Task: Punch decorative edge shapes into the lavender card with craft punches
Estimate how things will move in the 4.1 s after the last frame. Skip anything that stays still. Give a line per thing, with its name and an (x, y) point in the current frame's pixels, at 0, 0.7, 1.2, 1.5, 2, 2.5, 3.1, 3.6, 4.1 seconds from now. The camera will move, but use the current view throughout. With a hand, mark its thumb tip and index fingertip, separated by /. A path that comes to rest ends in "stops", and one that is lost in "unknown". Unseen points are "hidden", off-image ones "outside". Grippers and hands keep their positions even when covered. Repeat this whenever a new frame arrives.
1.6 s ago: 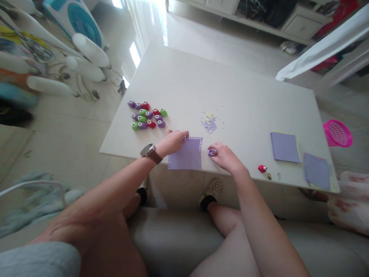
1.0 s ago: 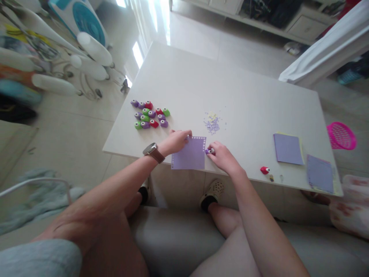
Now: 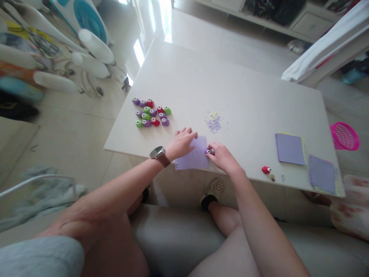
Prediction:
purple craft punch: (210, 152) (211, 153) (209, 151) (208, 152) (209, 153) (209, 153) (221, 151) hidden hidden
left hand: (192, 146)/(196, 140) (195, 154)/(195, 149) (197, 154)/(196, 149) (205, 148)/(196, 149) (208, 150)/(198, 146) (208, 151)/(198, 146) (203, 157)/(197, 147) stops
right hand: (207, 154)/(206, 153) (208, 155)/(208, 154) (206, 152)/(207, 150) (206, 151)/(211, 152) (204, 153)/(211, 154) (205, 152)/(212, 153) (221, 152)/(219, 151) (218, 157)/(211, 152) (216, 150)/(212, 144)

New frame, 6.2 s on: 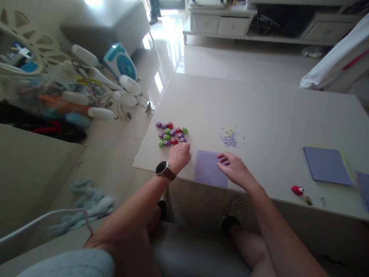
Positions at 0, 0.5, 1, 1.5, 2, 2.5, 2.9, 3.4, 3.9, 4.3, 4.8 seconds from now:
lavender card with punched edges: (211, 168) (211, 168) (209, 167) (202, 169) (199, 169) (199, 170) (204, 169) stops
purple craft punch: (199, 144) (185, 135) stops
red craft punch: (298, 190) (298, 190) (262, 181) (230, 173) (227, 173) (226, 171) (227, 166) (227, 167) (226, 167) (225, 171) (225, 173)
left hand: (185, 151)/(188, 151) (197, 154)/(197, 151) (205, 167)/(209, 165) (200, 167)/(205, 158) (197, 164)/(200, 155) (198, 158)/(200, 159) (201, 155)/(203, 156) (201, 155)/(203, 155) (201, 155)/(203, 155) (202, 155)/(204, 155) (212, 168)/(210, 164)
right hand: (218, 164)/(217, 161) (234, 163)/(232, 162) unknown

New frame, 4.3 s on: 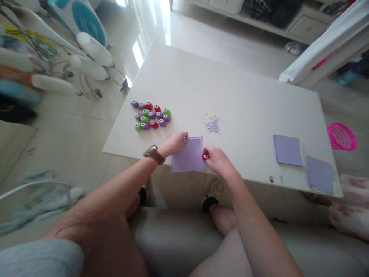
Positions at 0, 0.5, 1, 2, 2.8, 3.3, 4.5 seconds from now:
left hand: (185, 141)/(187, 141) (194, 154)/(193, 150) (194, 158)/(193, 153) (194, 158)/(194, 153) (206, 156)/(195, 152) (205, 156)/(195, 151) (198, 158)/(195, 151)
right hand: (210, 158)/(204, 158) (208, 159)/(204, 158) (204, 158)/(206, 158) stops

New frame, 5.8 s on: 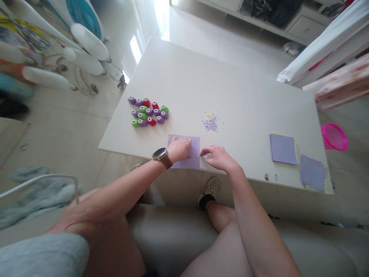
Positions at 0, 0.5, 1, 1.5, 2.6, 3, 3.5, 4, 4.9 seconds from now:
purple craft punch: (164, 115) (164, 115) (164, 115) (164, 115) (164, 115) (164, 115) (169, 118) (198, 156) (211, 155)
red craft punch: hidden hidden (216, 155) (216, 155) (156, 130) (155, 129) (153, 128) stops
left hand: (190, 156)/(189, 150) (190, 156)/(189, 150) (190, 155)/(189, 150) (190, 155)/(190, 150) (155, 132)/(157, 130) (162, 122)/(160, 115) (169, 122)/(173, 120) (201, 160)/(199, 152) (193, 167)/(198, 169)
right hand: (211, 158)/(200, 158) (214, 152)/(206, 149) (213, 142)/(210, 136) (217, 157)/(215, 156) (202, 161)/(200, 157) (201, 160)/(199, 157) (204, 160)/(201, 158) (202, 160)/(197, 151) (213, 158)/(207, 156)

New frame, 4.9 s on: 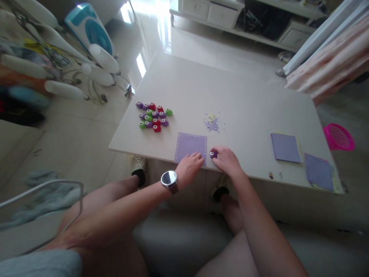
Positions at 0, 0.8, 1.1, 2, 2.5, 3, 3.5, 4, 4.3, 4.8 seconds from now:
purple craft punch: (213, 154) (212, 156) (212, 156) (210, 156) (210, 157) (210, 156) (208, 159) stops
left hand: (196, 166)/(201, 167) (193, 163)/(198, 166) (194, 163)/(198, 165) (195, 162)/(197, 165) (195, 163)/(197, 165) (195, 162)/(197, 165) (195, 162)/(198, 162) stops
right hand: (216, 157)/(209, 155) (214, 159)/(209, 157) (214, 159)/(209, 157) (213, 159)/(207, 158) (213, 159)/(206, 158) (212, 159)/(206, 159) (211, 159)/(206, 159) (207, 160)/(209, 157) stops

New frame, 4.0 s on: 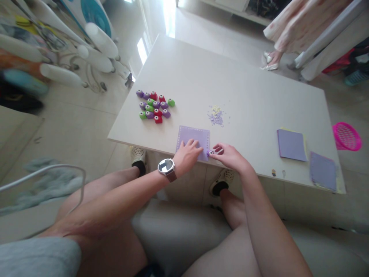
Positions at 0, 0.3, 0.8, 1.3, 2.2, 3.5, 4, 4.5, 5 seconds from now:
purple craft punch: (210, 153) (210, 154) (209, 153) (209, 153) (208, 152) (210, 153) (210, 153) (211, 151) (218, 149)
left hand: (196, 156)/(200, 153) (196, 156)/(201, 154) (196, 157)/(201, 154) (197, 157)/(201, 154) (196, 156)/(202, 153) (196, 159)/(210, 151) (195, 157)/(210, 151) (196, 158)/(203, 153) (196, 159)/(201, 155)
right hand: (209, 154)/(211, 151) (210, 153)/(211, 153) (209, 152)/(210, 153) (209, 152)/(210, 153) (208, 152)/(209, 151) (209, 153)/(212, 154) (208, 153)/(212, 153) (211, 153)/(214, 150) (219, 152)/(216, 151)

